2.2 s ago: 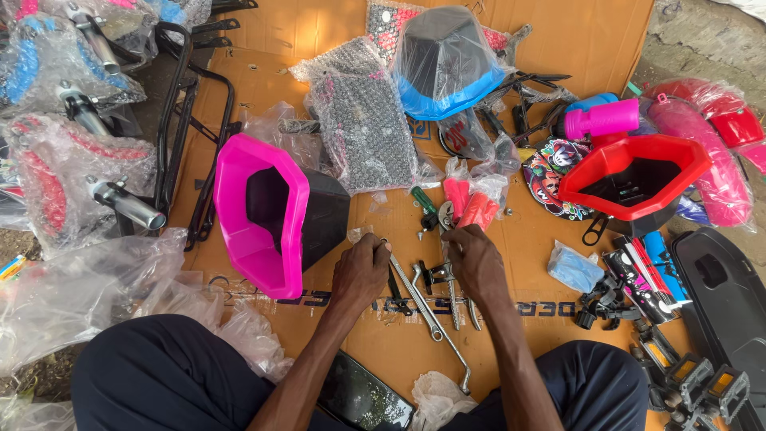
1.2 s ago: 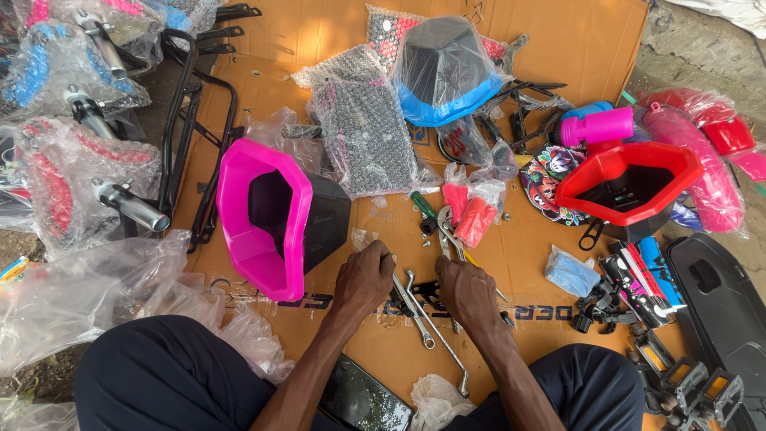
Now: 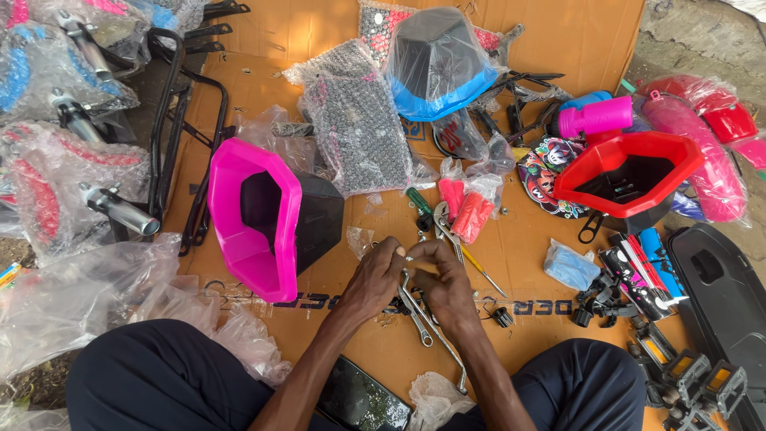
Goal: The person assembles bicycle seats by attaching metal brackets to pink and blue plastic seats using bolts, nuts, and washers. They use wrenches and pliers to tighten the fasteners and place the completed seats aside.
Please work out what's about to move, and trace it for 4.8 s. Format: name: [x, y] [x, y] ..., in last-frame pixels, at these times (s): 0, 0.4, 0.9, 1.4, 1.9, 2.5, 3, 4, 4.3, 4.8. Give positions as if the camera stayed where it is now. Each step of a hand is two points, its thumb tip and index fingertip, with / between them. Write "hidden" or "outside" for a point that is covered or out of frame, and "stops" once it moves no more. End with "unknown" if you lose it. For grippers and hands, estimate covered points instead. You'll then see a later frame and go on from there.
pink and black plastic basket: [274, 219] [274, 219] [274, 219] [274, 219] [274, 219] [304, 201] [433, 272] [433, 282] [431, 281] [425, 282]
small silver bolt with washer: [407, 257] [406, 253] [403, 254] [403, 255] hidden hidden [403, 252] [392, 258] [388, 258] [383, 259]
left hand: [403, 247]/[393, 261] [402, 244]/[393, 260] [396, 248]/[393, 263] [396, 250]/[392, 264] [386, 238]/[401, 257] [316, 240]/[314, 246] [368, 234]/[382, 237] [403, 273]/[398, 256] [402, 269]/[397, 259] [396, 268]/[392, 257]
right hand: [409, 273]/[409, 258] [415, 262]/[420, 251] [409, 260]/[400, 251] [408, 262]/[401, 252] [431, 258]/[433, 255] [457, 251]/[462, 250] [404, 258]/[402, 247] [397, 266]/[400, 255] [396, 267]/[398, 256] [388, 270]/[388, 258]

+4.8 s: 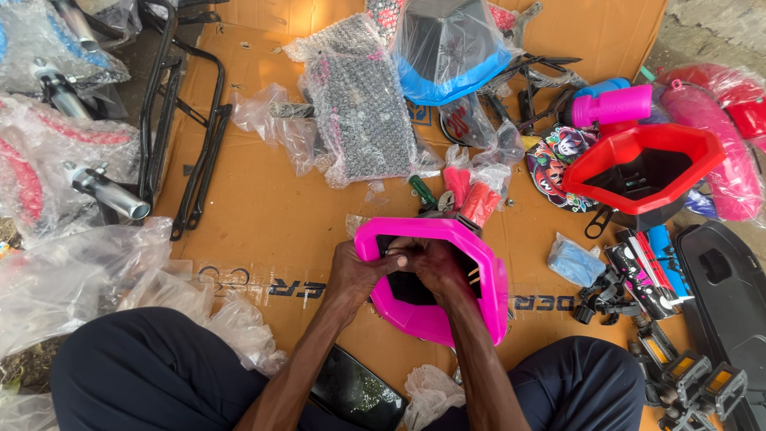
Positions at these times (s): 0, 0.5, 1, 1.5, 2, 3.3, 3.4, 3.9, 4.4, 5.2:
pink and black plastic basket: [432, 278] [431, 267] [359, 198] [382, 203] [410, 219] [419, 240] [418, 241] [412, 241] [410, 239] [401, 188]
small silver bolt with washer: [389, 250] [359, 234] [322, 215] [343, 219] [363, 223] [373, 218] [372, 221] [366, 222] [363, 221] [356, 207]
left hand: [403, 262]/[398, 251] [398, 246]/[384, 253] [336, 217]/[323, 201] [337, 214]/[329, 209] [379, 252]/[368, 225] [386, 254]/[382, 233] [387, 257]/[382, 227] [386, 253]/[382, 231] [377, 237]/[374, 223] [343, 211]/[337, 201]
right hand: [394, 262]/[394, 250] [394, 249]/[396, 241] [461, 264]/[459, 255] [433, 234]/[438, 234] [427, 330]/[426, 330] [386, 245]/[389, 237] [390, 245]/[390, 240] [385, 243]/[384, 237] [386, 220]/[391, 222] [442, 223]/[471, 212]

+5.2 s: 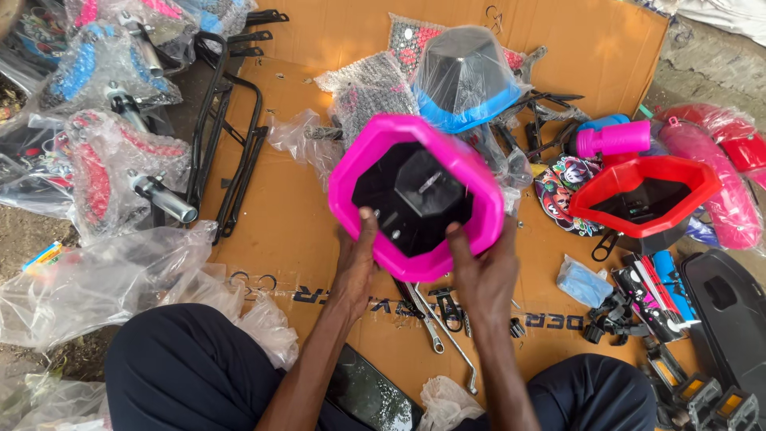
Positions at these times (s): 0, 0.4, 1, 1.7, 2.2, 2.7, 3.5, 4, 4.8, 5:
pink and black plastic basket: [415, 198] [417, 201] [368, 219] [363, 218] [361, 216] [357, 217] [355, 215] [353, 215] stops
black metal bracket with ring: [449, 310] [449, 310] [449, 310] [441, 305] [434, 244] [393, 235] [397, 231] [402, 238] [386, 231] [385, 230]
small silver bolt with washer: [376, 213] [386, 216] [402, 222] [396, 219] hidden hidden hidden hidden hidden hidden
small silver bolt with washer: [396, 233] [393, 240] [387, 250] [385, 247] [387, 246] hidden hidden hidden hidden hidden
left hand: [365, 215]/[355, 211] [436, 280]/[423, 238] [381, 197]/[369, 238] [381, 190]/[380, 229] [381, 188]/[387, 227] [382, 189]/[387, 226] [382, 236]/[386, 222] stops
right hand: [453, 225]/[479, 217] [461, 184]/[474, 173] [453, 313]/[464, 304] [438, 315]/[452, 306] [440, 251]/[439, 240] [411, 237]/[408, 228] [406, 233]/[404, 227] [448, 278]/[447, 267] [392, 230]/[391, 215] [390, 230]/[393, 216]

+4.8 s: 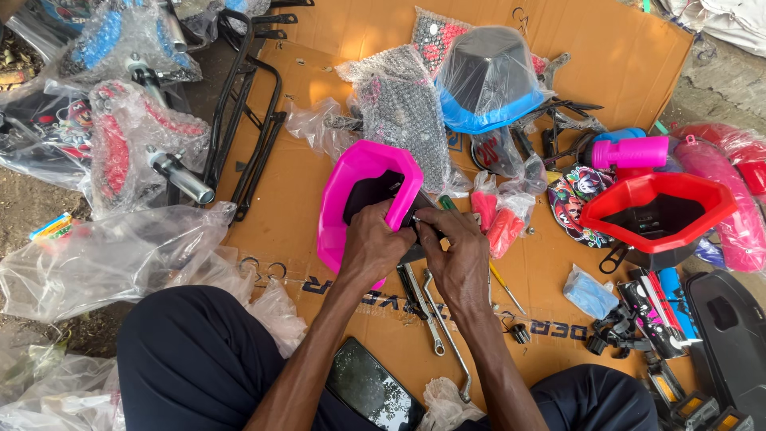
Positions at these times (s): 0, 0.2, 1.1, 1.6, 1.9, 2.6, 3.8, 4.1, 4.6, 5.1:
black metal bracket with ring: [421, 229] [422, 228] [425, 226] [418, 223] [417, 222] [422, 223] [438, 232] [442, 234] [429, 219] [426, 217]
small silver nut: [415, 219] [416, 218] [419, 217] [416, 218] [416, 220] [418, 217] hidden hidden [411, 198] [409, 198]
left hand: [408, 232]/[408, 220] [409, 229]/[409, 220] [410, 232]/[405, 225] [410, 231]/[409, 219] [410, 232]/[408, 225] [410, 233]/[409, 218] [427, 232]/[405, 205] [426, 222]/[401, 243] [396, 182]/[396, 218] [396, 180]/[406, 210]
right hand: [421, 227]/[422, 212] [420, 227]/[423, 213] [423, 237]/[426, 218] [420, 229]/[426, 219] [424, 227]/[427, 224] [426, 217]/[427, 208] [418, 200]/[429, 169] [485, 182]/[482, 175] [457, 237]/[456, 238] [460, 232]/[461, 221]

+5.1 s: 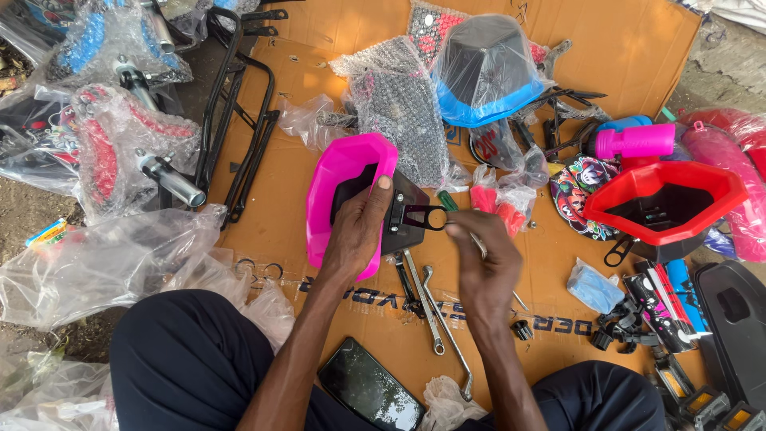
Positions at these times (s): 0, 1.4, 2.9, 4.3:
black metal bracket with ring: [418, 217] [406, 217] [402, 220] [380, 189]
silver combination wrench: [425, 305] [425, 305] [425, 305] [415, 280]
small silver bolt with washer: [400, 198] [399, 201] hidden [356, 183]
small silver bolt with washer: [394, 229] hidden hidden [369, 215]
small silver nut: [400, 198] [399, 201] hidden [356, 183]
left hand: [385, 180]/[398, 210] [385, 182]/[393, 215] [384, 185]/[388, 213] [306, 166]/[348, 180]
right hand: [452, 231]/[452, 220] [402, 245]/[398, 230] [407, 243]/[399, 225] [425, 305]/[430, 301]

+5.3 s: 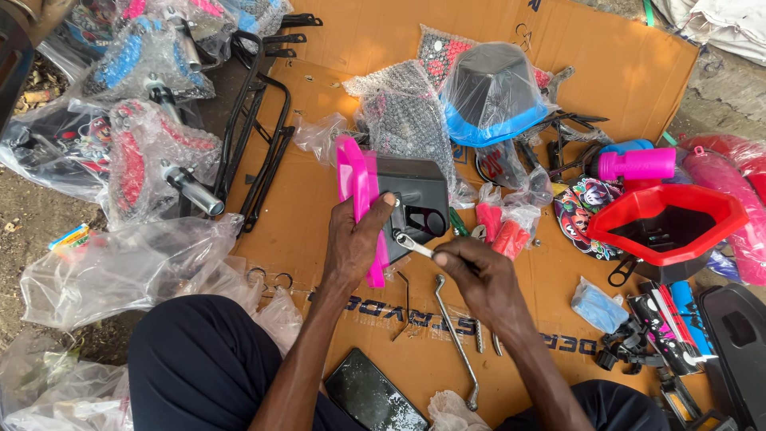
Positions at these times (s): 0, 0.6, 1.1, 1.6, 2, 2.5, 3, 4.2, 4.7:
black metal bracket with ring: [419, 219] [423, 220] [429, 220] [430, 232] [426, 225] [431, 230] [424, 222] [426, 233] [424, 232]
silver combination wrench: [433, 255] [421, 292] [434, 262] [441, 248] [432, 262] [443, 256] [412, 269] [433, 255] [412, 273]
left hand: [390, 199]/[383, 227] [390, 198]/[385, 225] [396, 202]/[398, 215] [408, 206]/[391, 234] [396, 205]/[391, 231] [404, 207]/[400, 221] [392, 204]/[388, 227] [401, 206]/[386, 243] [395, 209]/[383, 248]
right hand: [436, 258]/[436, 256] [418, 284]/[410, 289] [427, 256]/[424, 266] [447, 247]/[448, 243] [429, 260]/[432, 269] [447, 257]/[447, 255] [414, 267]/[406, 288] [430, 252]/[438, 267] [415, 268]/[402, 295]

